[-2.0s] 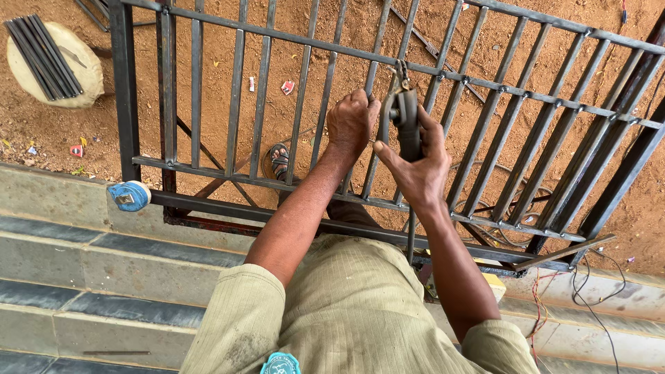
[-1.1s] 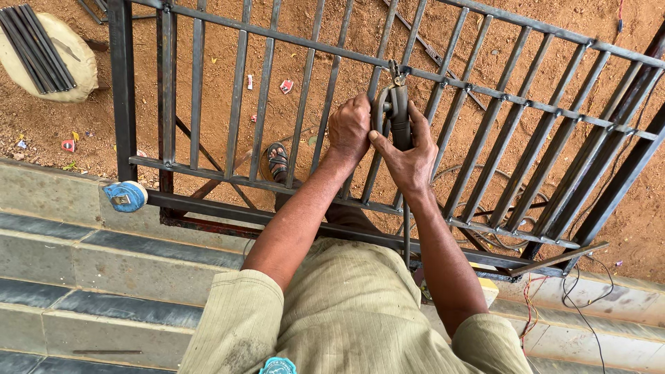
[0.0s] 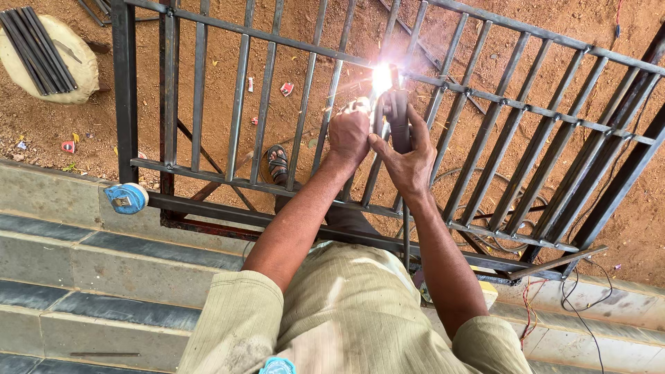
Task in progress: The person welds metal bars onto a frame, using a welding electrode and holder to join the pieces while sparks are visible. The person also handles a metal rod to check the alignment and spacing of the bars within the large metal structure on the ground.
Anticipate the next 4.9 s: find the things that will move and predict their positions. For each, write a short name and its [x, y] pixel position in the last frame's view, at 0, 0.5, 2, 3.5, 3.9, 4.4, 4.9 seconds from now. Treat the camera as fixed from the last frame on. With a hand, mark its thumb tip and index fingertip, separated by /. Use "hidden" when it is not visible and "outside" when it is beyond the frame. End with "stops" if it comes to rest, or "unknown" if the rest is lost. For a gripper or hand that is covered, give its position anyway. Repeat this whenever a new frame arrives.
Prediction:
black welding electrode holder: [398, 116] [412, 117] [473, 196] [369, 264] [370, 252] [369, 244] [368, 239]
left hand: [363, 111]/[359, 116] [373, 103]/[366, 113] [358, 116]/[359, 107] [369, 140]/[366, 145] [365, 142]/[379, 147] [370, 147]/[382, 149] [372, 150]/[386, 153]
right hand: [372, 140]/[411, 105] [385, 139]/[427, 107] [442, 209]/[483, 192] [343, 273]/[388, 258] [343, 263]/[385, 247] [342, 257]/[384, 238] [340, 254]/[381, 234]

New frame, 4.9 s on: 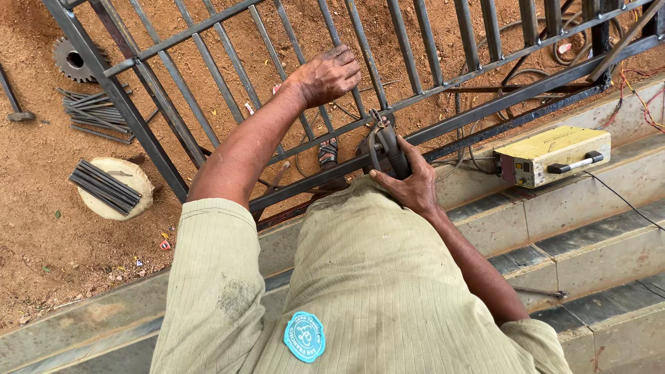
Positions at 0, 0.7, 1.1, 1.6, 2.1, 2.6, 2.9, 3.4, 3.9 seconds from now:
black welding electrode holder: [389, 148] [388, 149] [388, 148] [388, 149] [387, 150] [385, 153] [401, 147] [429, 152] [445, 163]
left hand: [345, 78]/[357, 71] [343, 79]/[352, 74] [345, 78]/[352, 74] [345, 79]/[353, 73] [343, 78]/[352, 77] [351, 80]/[357, 78] [342, 80]/[348, 77] [343, 96]/[347, 87] [332, 79]/[329, 76]
right hand: [374, 176]/[399, 136] [372, 177]/[398, 137] [371, 177]/[397, 137] [371, 178]/[396, 138] [370, 176]/[396, 137] [370, 179]/[396, 141] [380, 171]/[412, 135] [404, 170]/[440, 140] [417, 176]/[456, 152]

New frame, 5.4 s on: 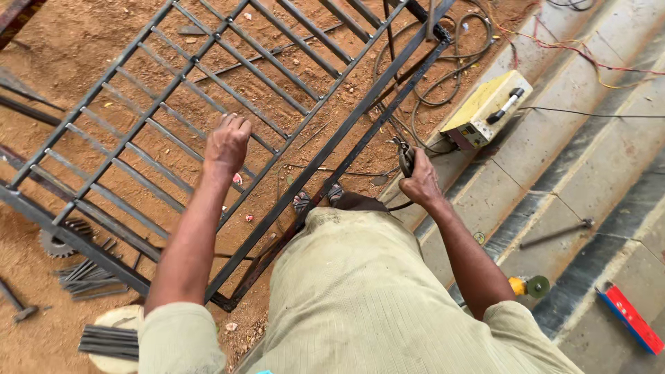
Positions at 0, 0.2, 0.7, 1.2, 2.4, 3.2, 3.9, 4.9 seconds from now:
black welding electrode holder: [406, 160] [397, 154] [399, 134] [400, 136] [403, 135] [410, 126] [425, 115] [393, 105]
left hand: [244, 128]/[246, 129] [243, 169]/[244, 161] [292, 266]/[289, 259] [296, 257]/[292, 251] [293, 257]/[288, 251] [299, 253]/[292, 249] [252, 217]/[247, 212] [209, 98]/[205, 109]
right hand: [408, 175]/[412, 148] [400, 176]/[404, 156] [405, 150]/[406, 141] [406, 152]/[406, 144] [406, 152]/[407, 144] [402, 149]/[412, 128] [411, 117]/[445, 114] [252, 152]/[264, 148]

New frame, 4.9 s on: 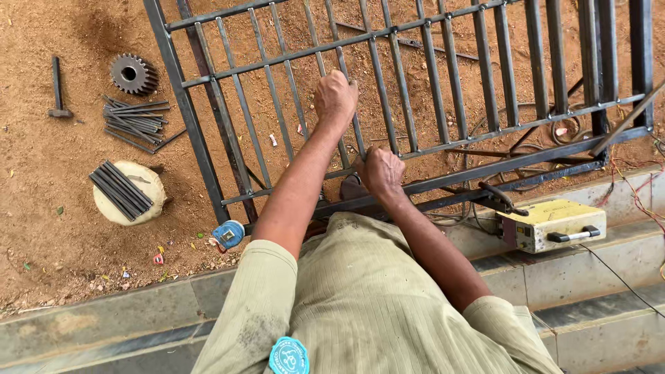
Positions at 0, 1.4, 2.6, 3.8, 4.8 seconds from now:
rusty square metal rod: [629, 118] [629, 118] [474, 51] hidden hidden
left hand: [354, 83]/[345, 91] [356, 111]/[343, 104] [344, 96]/[329, 88] [340, 101]/[339, 99] [339, 100]/[340, 99]
right hand: [358, 158]/[369, 161] [574, 91]/[573, 98] [502, 63]/[505, 55] unknown

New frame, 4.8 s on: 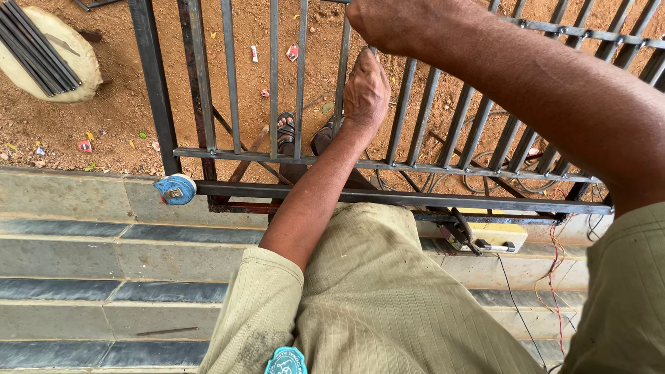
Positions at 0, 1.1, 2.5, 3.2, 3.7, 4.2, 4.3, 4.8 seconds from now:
rusty square metal rod: hidden [458, 82] [419, 162] [403, 143] [402, 139] [402, 139] [402, 141] [409, 143]
left hand: [372, 60]/[373, 58] [371, 57]/[364, 39] [382, 59]/[382, 50] [389, 45]/[378, 49] [381, 53]/[381, 45] [384, 55]/[384, 49] [383, 59]/[385, 51] [384, 48]/[383, 44]
right hand: [387, 13]/[407, 14] [475, 103]/[469, 89] [399, 189]/[392, 165] [385, 161]/[372, 146] [386, 148]/[374, 133] [386, 149]/[376, 132] [389, 150]/[375, 133] [394, 155]/[379, 139]

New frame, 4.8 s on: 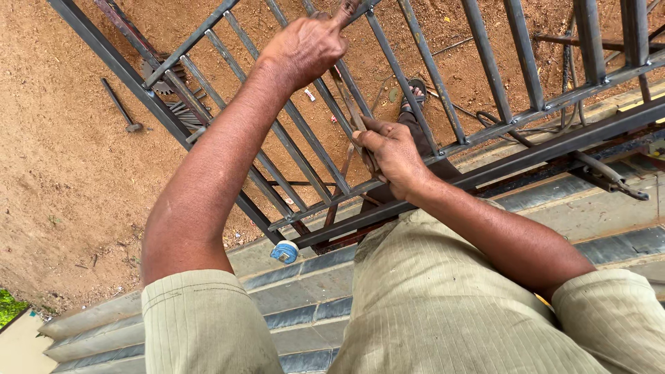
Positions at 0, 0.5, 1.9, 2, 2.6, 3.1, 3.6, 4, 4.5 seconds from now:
rusty square metal rod: [353, 116] [353, 119] [419, 165] [418, 163] [411, 164] [415, 163] [415, 164] [424, 163] [422, 183]
left hand: [322, 46]/[320, 45] [322, 49]/[319, 49] [378, 108]/[373, 104] [379, 107]/[374, 103] [380, 108]/[371, 102] [379, 109]/[372, 104] [378, 110]/[372, 106] [387, 120]/[380, 116] [375, 108]/[369, 106]
right hand: [356, 135]/[350, 126] [360, 133]/[352, 129] [425, 178]/[412, 170] [424, 176]/[411, 168] [416, 180]/[408, 166] [419, 179]/[410, 171] [420, 180]/[411, 171] [426, 180]/[418, 166] [429, 209]/[425, 187]

